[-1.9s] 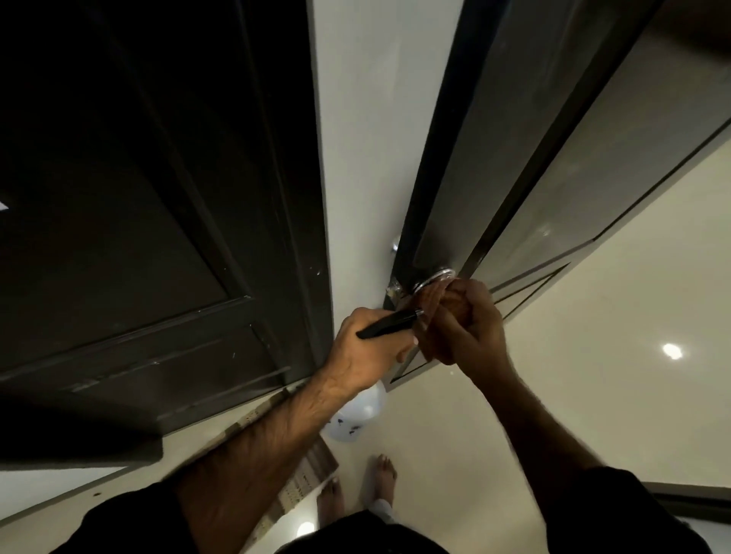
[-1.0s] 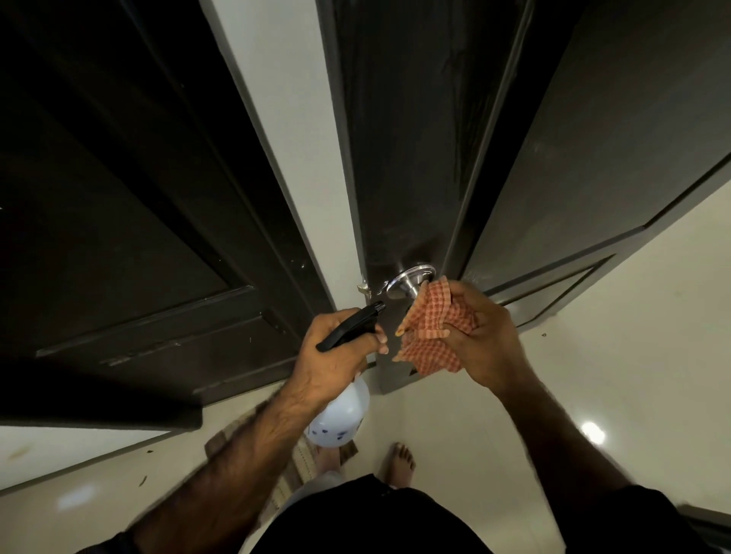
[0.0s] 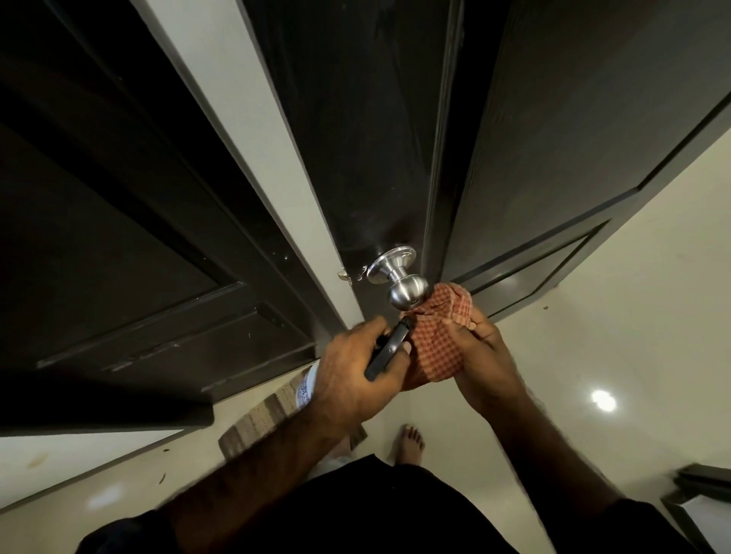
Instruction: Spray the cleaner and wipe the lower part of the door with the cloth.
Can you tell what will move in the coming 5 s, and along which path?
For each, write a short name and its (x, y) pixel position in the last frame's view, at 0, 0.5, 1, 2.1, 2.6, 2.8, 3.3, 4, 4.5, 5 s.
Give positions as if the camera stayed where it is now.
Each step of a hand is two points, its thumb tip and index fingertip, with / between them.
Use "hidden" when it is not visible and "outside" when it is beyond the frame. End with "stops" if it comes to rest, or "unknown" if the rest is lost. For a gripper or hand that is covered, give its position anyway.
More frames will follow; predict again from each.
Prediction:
white spray bottle with black trigger: (339, 375) (335, 374) (328, 371) (301, 377) (295, 366) (281, 361) (254, 355) (289, 335) (279, 334) (276, 328)
red checkered cloth: (437, 334) (409, 299) (412, 274) (408, 254) (410, 261) (412, 263) (428, 256) (385, 309) (399, 272) (383, 284)
dark panelled door with silver knob: (468, 171) (467, 166) (472, 150) (466, 138) (468, 151) (468, 152) (463, 150) (486, 146) (480, 136) (480, 136)
left hand: (404, 343)/(390, 346) (360, 316)/(362, 316) (349, 310)/(353, 312) (318, 315)/(323, 316) (314, 309)/(319, 309) (304, 304)/(308, 304) (283, 299)/(287, 299) (316, 282)/(321, 282) (309, 279)/(314, 279) (303, 272)/(307, 272)
right hand: (450, 319)/(440, 301) (409, 304)/(402, 269) (384, 321)/(383, 278) (395, 271)/(397, 253) (368, 331)/(358, 296) (375, 317)/(364, 283) (377, 305)/(375, 275) (428, 256)/(400, 257) (384, 298)/(395, 269) (383, 259)/(402, 252)

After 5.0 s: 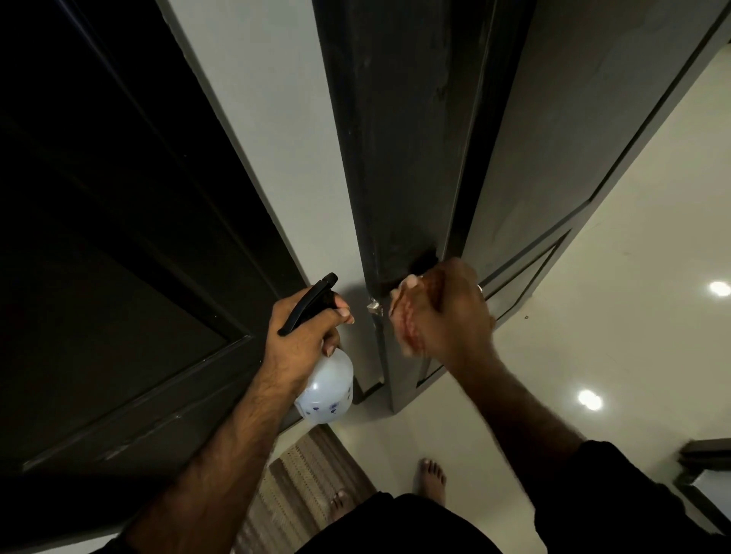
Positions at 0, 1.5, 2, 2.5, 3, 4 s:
white spray bottle with black trigger: (323, 369) (335, 407) (341, 400) (344, 375) (344, 383) (329, 370)
red checkered cloth: (413, 311) (415, 298) (413, 317) (413, 302) (432, 321) (424, 330)
left hand: (342, 310)/(344, 309) (376, 349)/(372, 360) (377, 335)/(371, 351) (356, 308)/(360, 317) (357, 317)/(360, 327) (349, 311)/(354, 319)
right hand: (411, 287)/(424, 279) (397, 318)/(412, 287) (433, 287)/(424, 287) (396, 346)/(390, 308) (447, 284)/(410, 291) (434, 313)/(426, 299)

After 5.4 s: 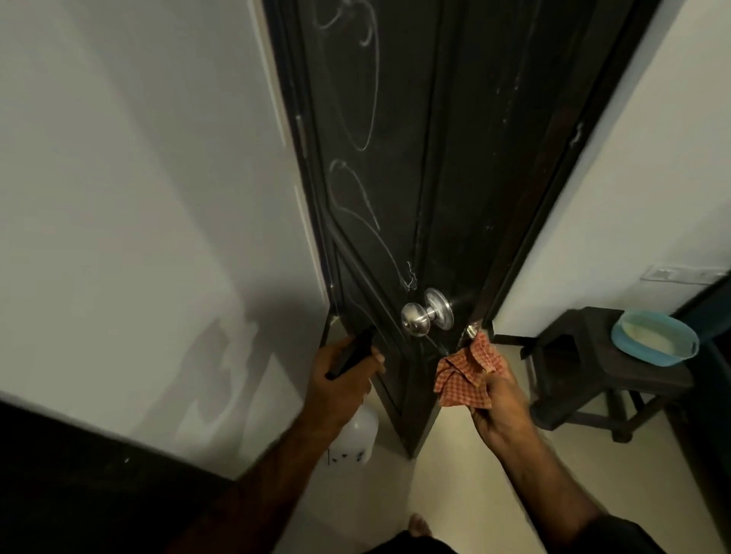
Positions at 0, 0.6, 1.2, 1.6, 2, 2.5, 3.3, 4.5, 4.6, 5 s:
white spray bottle with black trigger: (353, 417) (401, 335) (363, 236) (370, 163) outside outside outside outside outside outside
red checkered cloth: (468, 374) (505, 337) (411, 213) (423, 107) outside hidden hidden hidden hidden hidden
dark panelled door with silver knob: (428, 183) (455, 151) outside stops
left hand: (378, 356)/(372, 354) (430, 291)/(418, 284) (389, 196)/(389, 197) (399, 111)/(399, 113) outside outside outside unknown
right hand: (473, 368)/(471, 349) (520, 321)/(512, 321) (414, 222)/(416, 202) (419, 120)/(435, 84) outside unknown

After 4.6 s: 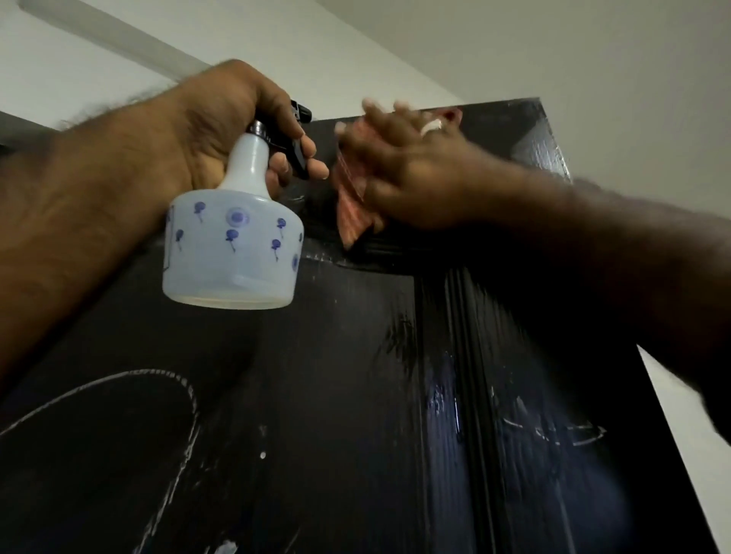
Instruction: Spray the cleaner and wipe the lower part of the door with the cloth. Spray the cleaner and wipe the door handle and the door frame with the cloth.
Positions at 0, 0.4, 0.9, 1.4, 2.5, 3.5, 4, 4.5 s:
white spray bottle with black trigger: (236, 223) (191, 223) outside outside outside outside outside hidden
red checkered cloth: (377, 177) (446, 119) (305, 130) (218, 145) (51, 163) outside outside outside
left hand: (296, 142)/(307, 150) (251, 139)/(262, 147) (81, 166)/(92, 181) outside outside outside outside outside
right hand: (362, 181)/(348, 119) (411, 128)/(434, 81) (252, 157)/(273, 111) (182, 163)/(209, 114) (4, 189)/(37, 136) outside outside outside

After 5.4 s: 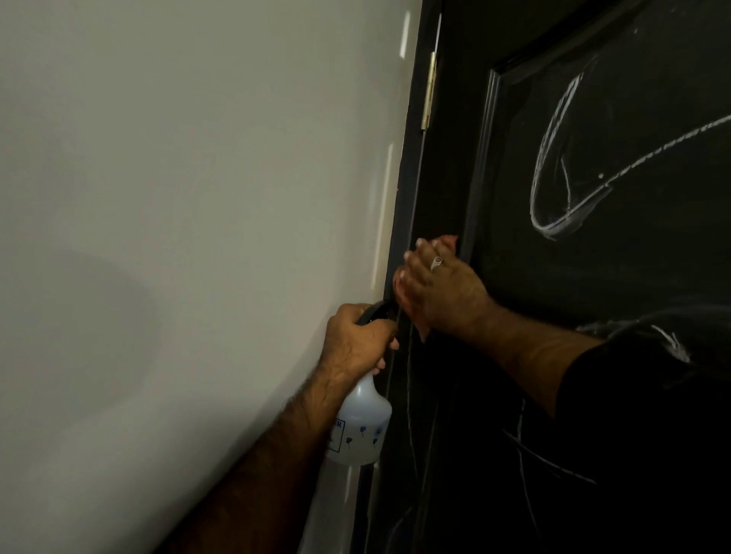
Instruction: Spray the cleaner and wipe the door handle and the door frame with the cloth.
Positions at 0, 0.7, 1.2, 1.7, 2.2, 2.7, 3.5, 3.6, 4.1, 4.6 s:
white spray bottle with black trigger: (361, 408) (362, 423) (357, 443) (368, 430) (436, 308) (428, 267) (520, 283) (534, 287) (640, 296) (727, 277)
red checkered cloth: (419, 286) (423, 358) (412, 412) (425, 333) (529, 219) (551, 285) outside outside outside outside
left hand: (384, 330)/(389, 332) (382, 345)/(384, 352) (381, 360)/(383, 357) (388, 349)/(395, 355) (467, 215)/(474, 223) (457, 163)/(470, 165) (594, 157)/(613, 162) (618, 157)/(633, 164) outside outside
right hand: (423, 318)/(400, 267) (423, 380)/(399, 336) (418, 445)/(391, 398) (424, 334)/(411, 293) (538, 224)/(512, 179) (565, 267)/(531, 232) outside/(707, 193) outside outside outside

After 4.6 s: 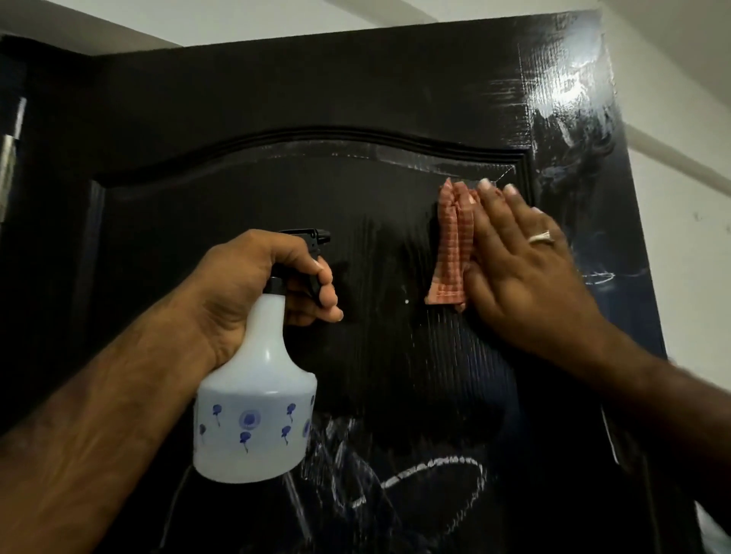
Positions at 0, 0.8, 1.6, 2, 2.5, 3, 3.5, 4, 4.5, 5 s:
white spray bottle with black trigger: (257, 388) (119, 323) (170, 302) (290, 253) (154, 251) (7, 296) (311, 267) (436, 289) (457, 298) (474, 194)
red checkered cloth: (460, 243) (257, 171) (361, 178) (472, 202) (301, 176) (155, 215) (421, 195) (567, 288) (543, 210) (537, 65)
left hand: (312, 275)/(329, 283) (171, 218)/(186, 224) (221, 201)/(229, 207) (342, 170)/(346, 173) (198, 172)/(205, 176) (83, 191)/(103, 204) (371, 180)/(380, 189) (495, 204)/(504, 214) (515, 214)/(523, 222) (530, 122)/(536, 124)
right hand: (467, 262)/(472, 201) (261, 169)/(282, 156) (369, 161)/(370, 148) (479, 202)/(485, 189) (300, 154)/(305, 148) (162, 208)/(146, 176) (456, 188)/(446, 166) (573, 294)/(583, 233) (547, 238)/(550, 178) (546, 74)/(554, 18)

